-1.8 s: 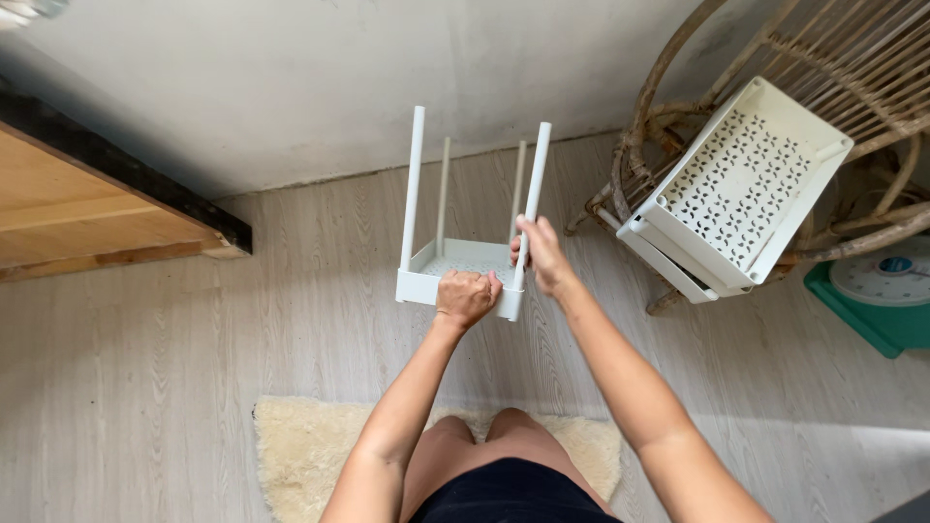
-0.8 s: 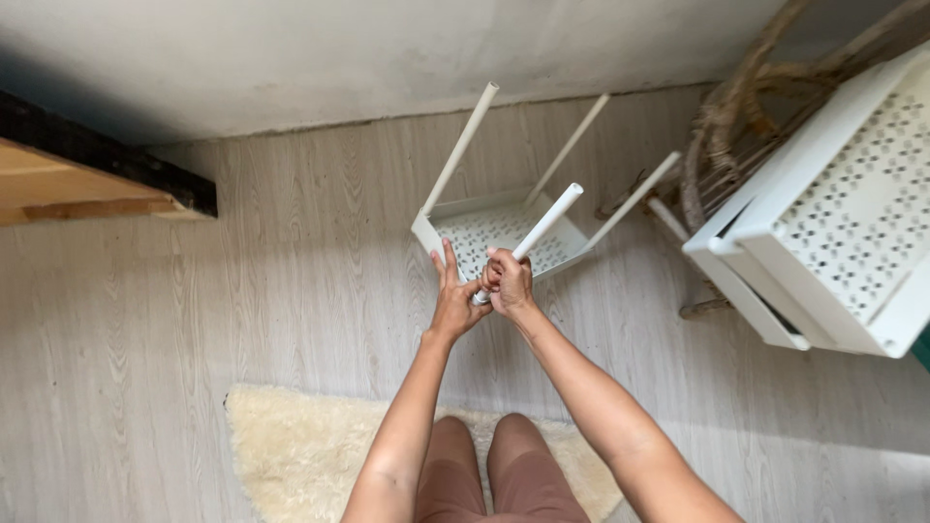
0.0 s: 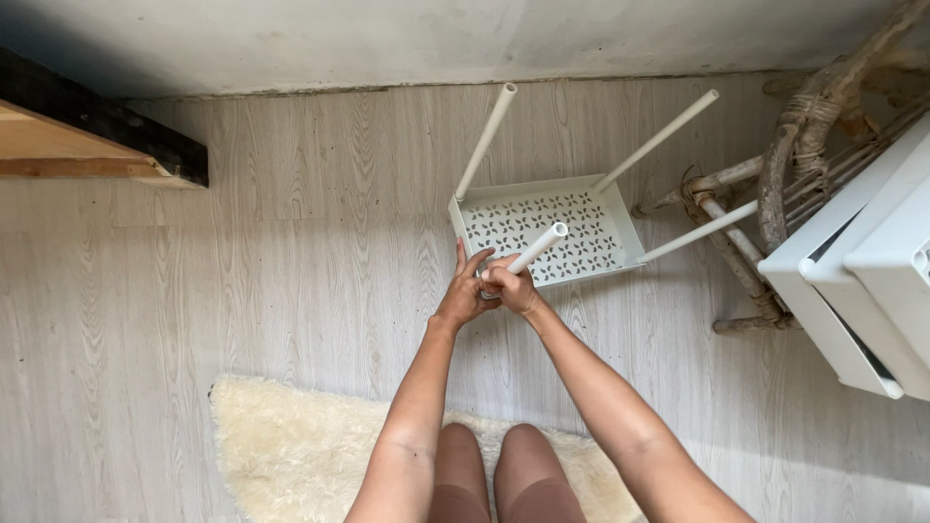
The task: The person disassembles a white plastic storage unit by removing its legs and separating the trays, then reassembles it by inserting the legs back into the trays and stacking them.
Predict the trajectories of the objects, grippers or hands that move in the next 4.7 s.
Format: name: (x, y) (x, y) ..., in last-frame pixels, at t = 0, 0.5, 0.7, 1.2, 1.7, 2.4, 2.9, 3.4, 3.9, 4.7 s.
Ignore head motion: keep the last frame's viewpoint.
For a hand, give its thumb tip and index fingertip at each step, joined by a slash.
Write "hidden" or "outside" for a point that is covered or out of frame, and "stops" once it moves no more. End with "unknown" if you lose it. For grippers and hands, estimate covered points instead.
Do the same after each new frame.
white perforated plastic tray: (545, 232) (536, 228) (494, 248) (492, 257) (507, 249) (489, 244) (474, 271) (449, 279) (459, 277) (458, 286)
white plastic tube leg: (526, 257) (523, 273) (603, 224) (894, 249) outside stops
white plastic tube leg: (700, 231) (700, 231) (700, 231) (700, 231) (700, 231) (651, 265) (786, 215) outside hidden hidden
white plastic tube leg: (657, 141) (657, 141) (657, 141) (657, 141) (657, 141) (657, 141) (657, 141) (657, 141) (580, 246) (579, 247)
left hand: (496, 305)/(499, 288) (481, 303)/(483, 285) (443, 313)/(445, 301) (495, 284)/(509, 275) (526, 285)/(538, 265) (536, 289)/(552, 266) (504, 320)/(530, 301) (477, 321)/(489, 306) (510, 308)/(526, 257) (493, 316)/(540, 279)
right hand: (489, 270)/(501, 286) (490, 296)/(498, 298) (544, 256)/(545, 258) (795, 287)/(837, 264) (784, 334)/(787, 327) (625, 283)/(614, 303) (720, 286)/(706, 280) (888, 320)/outside (549, 245)/(581, 236) (556, 266)/(570, 269)

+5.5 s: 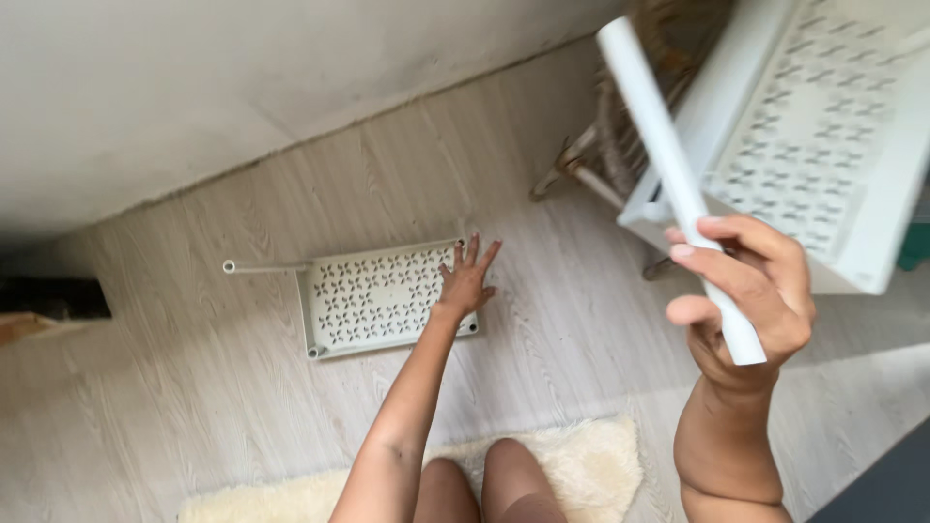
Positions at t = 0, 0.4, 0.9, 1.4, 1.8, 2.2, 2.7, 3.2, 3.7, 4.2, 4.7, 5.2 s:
white perforated plastic tray: (387, 298) (387, 315) (407, 294) (456, 317) (461, 336) (459, 329) (422, 314) (486, 92) outside (850, 122) (854, 111) (849, 111)
white plastic tube leg: (680, 189) (781, 120) hidden hidden hidden hidden (799, 135) stops
white plastic tube leg: (266, 267) (266, 267) (266, 267) (364, 292) (362, 294) (369, 314) (748, 126) (780, 88) stops
left hand: (494, 294)/(498, 241) (465, 287)/(464, 242) (340, 326)/(304, 308) (376, 305)/(361, 292) (385, 307)/(362, 288) (391, 305)/(358, 293) (348, 346)/(322, 318) (378, 287)/(326, 243) (841, 218)/(757, 154) (702, 205)/(650, 144) (691, 246)/(649, 239) (784, 199)/(753, 202)
right hand: (653, 297)/(674, 236) (704, 207)/(741, 170) (253, 300)/(259, 242) (328, 294)/(346, 306) (323, 306)/(341, 305) (329, 329)/(364, 317) (778, 259)/(757, 252) (700, 298)/(714, 260) (913, 267)/outside (894, 267)/(913, 242) (783, 330)/(795, 312) (797, 311)/(816, 288)

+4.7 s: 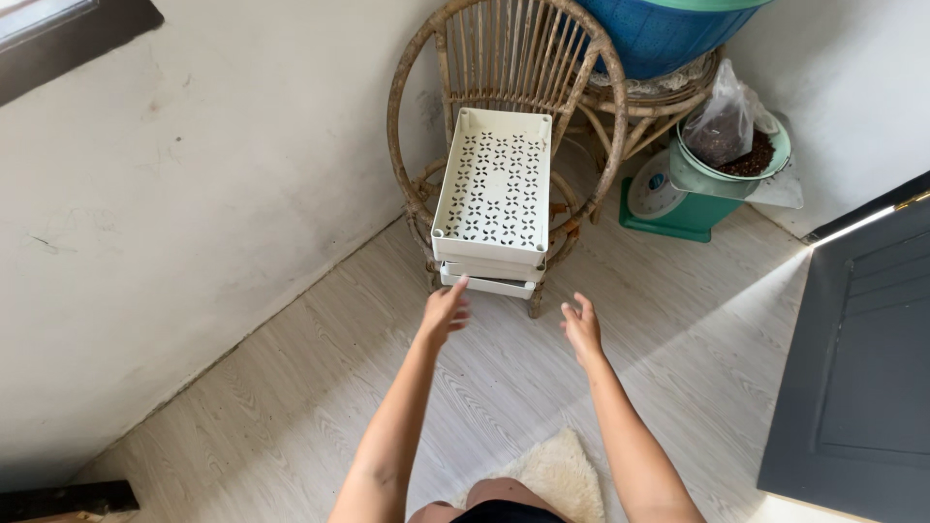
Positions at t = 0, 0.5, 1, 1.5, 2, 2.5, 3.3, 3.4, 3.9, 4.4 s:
white perforated plastic tray: (494, 186) (486, 188) (363, 246) (318, 404) (346, 403) (334, 391) stops
white plastic tube leg: (502, 186) (502, 186) (502, 186) (502, 186) hidden hidden (486, 208) (485, 208) (482, 208) (470, 201)
left hand: (463, 280)/(459, 290) (484, 235)/(487, 244) (278, 338)/(288, 317) (255, 484)/(251, 477) (315, 470)/(307, 458) (329, 450)/(297, 441) (401, 334)/(405, 317) (400, 340)/(403, 323) (379, 345)/(383, 327) (377, 347)/(383, 328)
right hand: (562, 305)/(574, 293) (556, 290)/(565, 273) (530, 175)/(504, 172) (404, 365)/(399, 366) (410, 368)/(406, 361) (385, 378)/(390, 350) (464, 232)/(474, 244) (465, 232)/(472, 242) (454, 240)/(451, 229) (448, 227)/(456, 236)

